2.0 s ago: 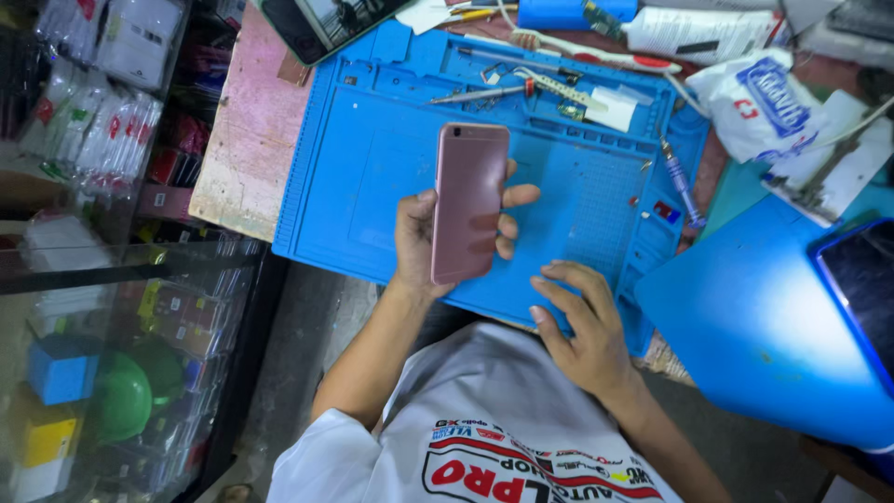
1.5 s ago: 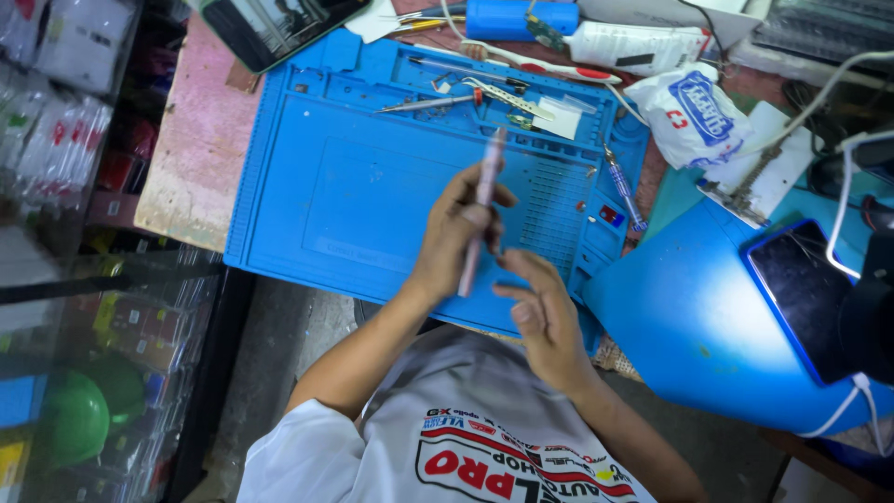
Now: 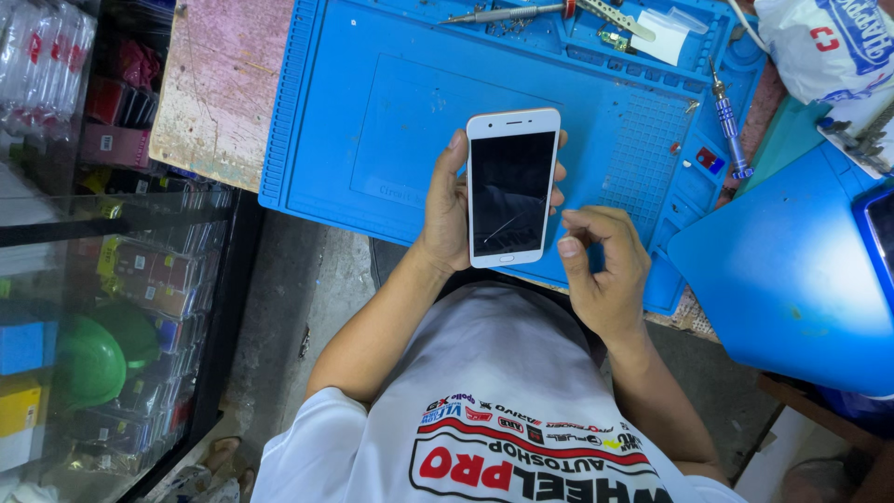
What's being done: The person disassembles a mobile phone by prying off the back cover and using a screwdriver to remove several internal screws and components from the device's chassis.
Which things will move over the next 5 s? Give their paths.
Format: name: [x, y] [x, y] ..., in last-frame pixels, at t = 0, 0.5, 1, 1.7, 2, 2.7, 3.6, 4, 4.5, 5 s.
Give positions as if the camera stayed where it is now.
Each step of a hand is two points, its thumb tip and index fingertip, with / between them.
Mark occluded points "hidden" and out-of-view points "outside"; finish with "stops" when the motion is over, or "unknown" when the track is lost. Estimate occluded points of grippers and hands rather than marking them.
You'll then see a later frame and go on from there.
white-fronted smartphone: [511, 189] [514, 193] [519, 192] [512, 192] [510, 189] [508, 185] [508, 182] [564, 210] [704, 282] [705, 286]
left hand: [451, 130]/[551, 135] [459, 130]/[556, 140] [467, 135]/[553, 144] [455, 137]/[542, 144] [452, 139]/[540, 142] [447, 138]/[535, 138] [447, 137]/[537, 131] [532, 172]/[577, 144] [529, 143]/[531, 111] [526, 15]/[522, 18]
right hand: [556, 227]/[568, 207] [538, 234]/[599, 162] [523, 251]/[550, 194] [490, 266]/[508, 222] [482, 264]/[503, 217] [491, 263]/[519, 211] [490, 251]/[520, 199] [569, 217]/[574, 184] [710, 251]/[632, 229] [730, 287]/[642, 242]

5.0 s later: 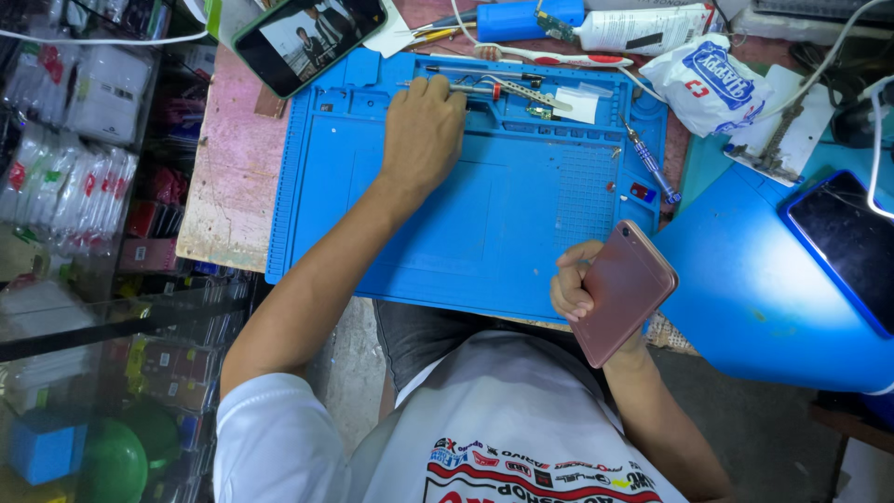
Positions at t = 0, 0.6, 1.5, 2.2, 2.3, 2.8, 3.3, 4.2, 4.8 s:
white-fronted smartphone: [623, 293] [615, 293] [622, 294] [592, 265] [584, 262] [571, 245] [552, 249] [553, 255] [537, 249]
pink phone back cover: [623, 293] [615, 293] [622, 294] [595, 266] [586, 262] hidden hidden hidden hidden
small metal SIM ejector pin: hidden hidden hidden hidden [560, 213] [506, 207] [525, 237] hidden hidden
left hand: [458, 112]/[456, 115] [458, 109]/[457, 107] [469, 110]/[467, 105] [531, 192]/[525, 184] [563, 228]/[566, 202] [496, 210]/[492, 200] [516, 238]/[519, 230] [523, 253]/[538, 236] [475, 110]/[479, 99]
right hand: [642, 291]/[567, 265] [611, 282]/[556, 262] [620, 272]/[564, 262] [619, 234]/[579, 249] [609, 234]/[570, 244] [570, 258]/[578, 218] [547, 258]/[549, 239] [544, 261]/[548, 246] [534, 265]/[540, 246]

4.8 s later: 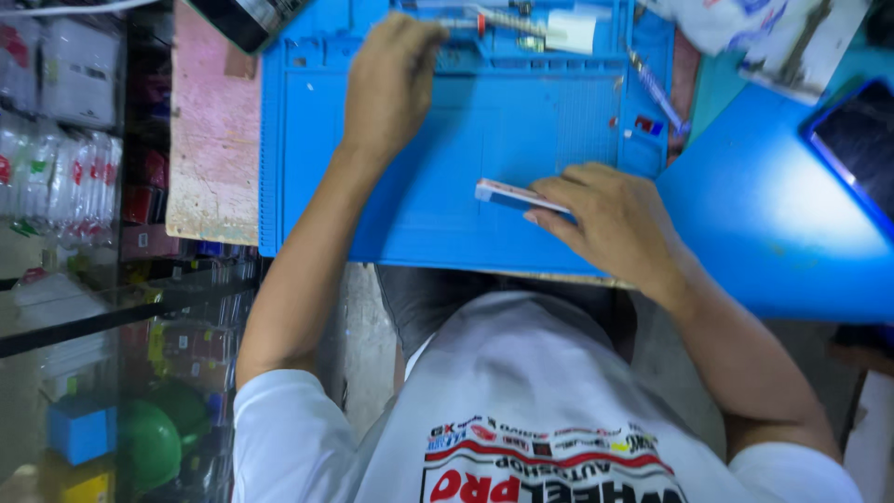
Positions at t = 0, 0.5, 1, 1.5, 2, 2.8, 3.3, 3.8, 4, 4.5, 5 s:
white-fronted smartphone: [528, 201] [504, 200] [460, 223] [366, 225] [379, 215] [477, 221] [478, 220] [481, 222] [484, 222] [495, 239] [508, 243]
SIM card tray: hidden hidden hidden [437, 123] [393, 65] stops
left hand: [442, 46]/[445, 32] [478, 197]/[486, 175] [442, 205]/[450, 199] [336, 204]/[359, 192] [351, 183]/[383, 170] [497, 228]/[464, 143] [506, 236]/[443, 141] [519, 241]/[434, 146] [521, 248]/[443, 150] [507, 277]/[493, 170] [498, 274]/[550, 193]
right hand: [526, 219]/[531, 197] [522, 179]/[516, 155] [482, 153]/[480, 154] [444, 106]/[445, 115] [425, 99]/[427, 85] [513, 185]/[498, 134] [523, 189]/[506, 144] [527, 192]/[514, 172] [535, 192]/[523, 184] [543, 248]/[526, 199] [570, 237]/[557, 209]

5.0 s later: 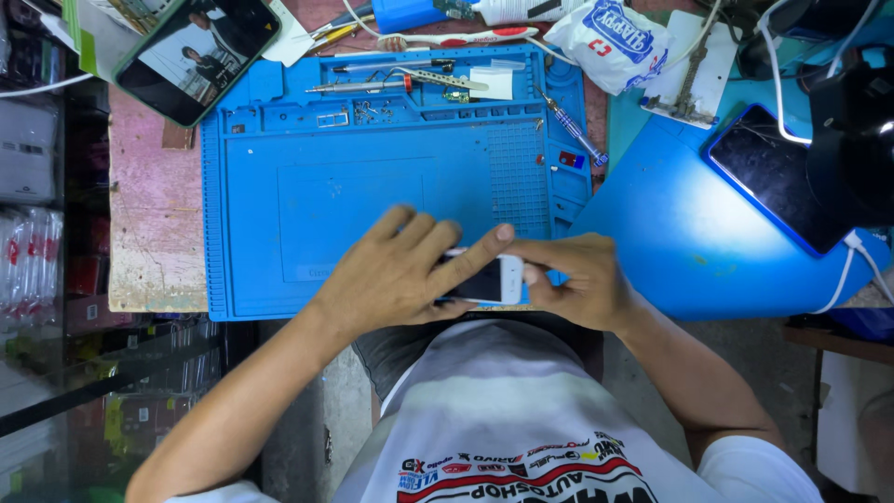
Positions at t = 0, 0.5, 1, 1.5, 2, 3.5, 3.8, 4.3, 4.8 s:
white-fronted smartphone: [468, 277] [409, 233] [408, 215] [423, 217] [444, 225] [493, 246] [480, 264] [483, 266] [482, 280]
left hand: [462, 307]/[500, 229] [434, 242]/[391, 209] [451, 228]/[367, 192] [448, 231]/[390, 182] [465, 240]/[411, 174] [504, 288]/[480, 191] [477, 306]/[494, 210] [471, 306]/[476, 228] [459, 293]/[489, 247]
right hand: [526, 265]/[510, 240] [472, 266]/[456, 244] [473, 264]/[470, 236] [462, 272]/[452, 233] [469, 258]/[466, 235] [533, 241]/[523, 233] [533, 272]/[512, 238] [531, 244]/[520, 242] [536, 274]/[525, 260]

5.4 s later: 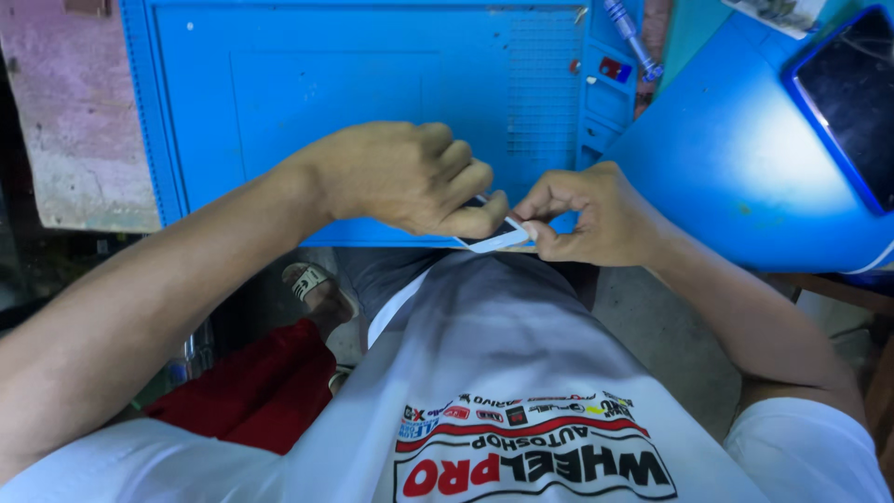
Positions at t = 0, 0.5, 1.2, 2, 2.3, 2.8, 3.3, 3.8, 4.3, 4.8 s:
white-fronted smartphone: [489, 226] [482, 117] [484, 144] [427, 149] [432, 139] [499, 156] [474, 172] [463, 181] [381, 164] [372, 168]
pink phone back cover: hidden hidden hidden [441, 142] [443, 132] [518, 138] [483, 173] [537, 166] [575, 156] [549, 157]
left hand: [462, 193]/[487, 193] [530, 198]/[402, 74] [526, 224]/[408, 115] [501, 224]/[376, 109] [493, 219]/[384, 105] [487, 209]/[445, 111] [515, 192]/[468, 72] [473, 228]/[443, 103] [330, 212]/[291, 117] [324, 213]/[286, 116]
right hand: [526, 231]/[520, 211] [533, 202]/[532, 163] [525, 175]/[521, 152] [513, 241]/[486, 173] [509, 234]/[489, 177] [542, 193]/[546, 110] [485, 225]/[492, 107] [553, 203]/[561, 137] [630, 191]/[669, 141] [604, 189]/[634, 164]

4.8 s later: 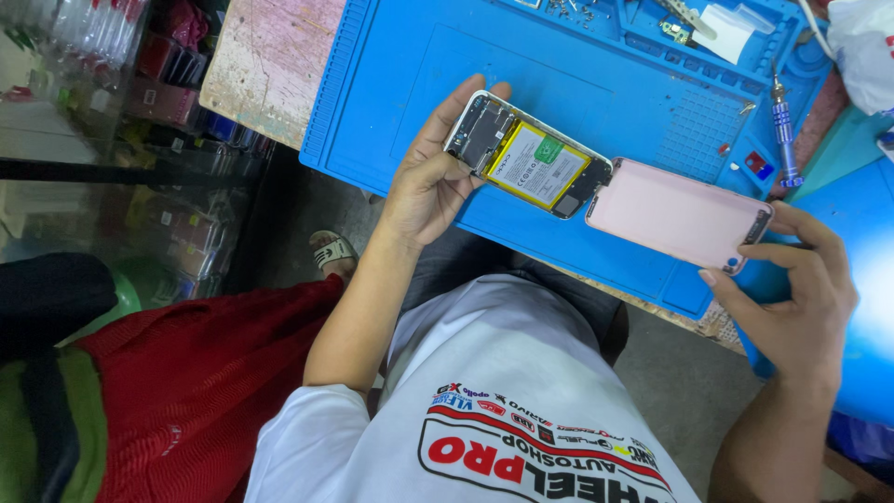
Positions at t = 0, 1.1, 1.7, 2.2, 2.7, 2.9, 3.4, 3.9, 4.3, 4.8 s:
white-fronted smartphone: [528, 155] [383, 120] [448, 150] [597, 192] [629, 159] [618, 152] [639, 149] [617, 192] [634, 196] [616, 187]
pink phone back cover: [677, 215] [608, 96] [541, 66] [471, 79] [481, 163] [460, 272] hidden hidden hidden hidden
blue precision screwdriver: [784, 134] [784, 134] [784, 134] [784, 134] [784, 134] [784, 134] [784, 134] [784, 134] [784, 134] [814, 174]
left hand: [465, 174]/[479, 79] [304, 130]/[323, 90] [388, 104]/[405, 93] [558, 153]/[542, 51] [455, 208]/[439, 146] [428, 300]/[430, 240] [490, 194]/[482, 169] [580, 255]/[577, 214] [604, 193]/[620, 158] [543, 244]/[525, 114]
right hand: [707, 266]/[752, 253] [648, 161]/[690, 144] [576, 119]/[613, 56] [604, 230]/[601, 209] [652, 141]/[655, 133] [655, 139]/[664, 155] [653, 176]/[694, 121] [636, 277]/[674, 221] [840, 167]/[877, 170] [831, 178]/[846, 169]

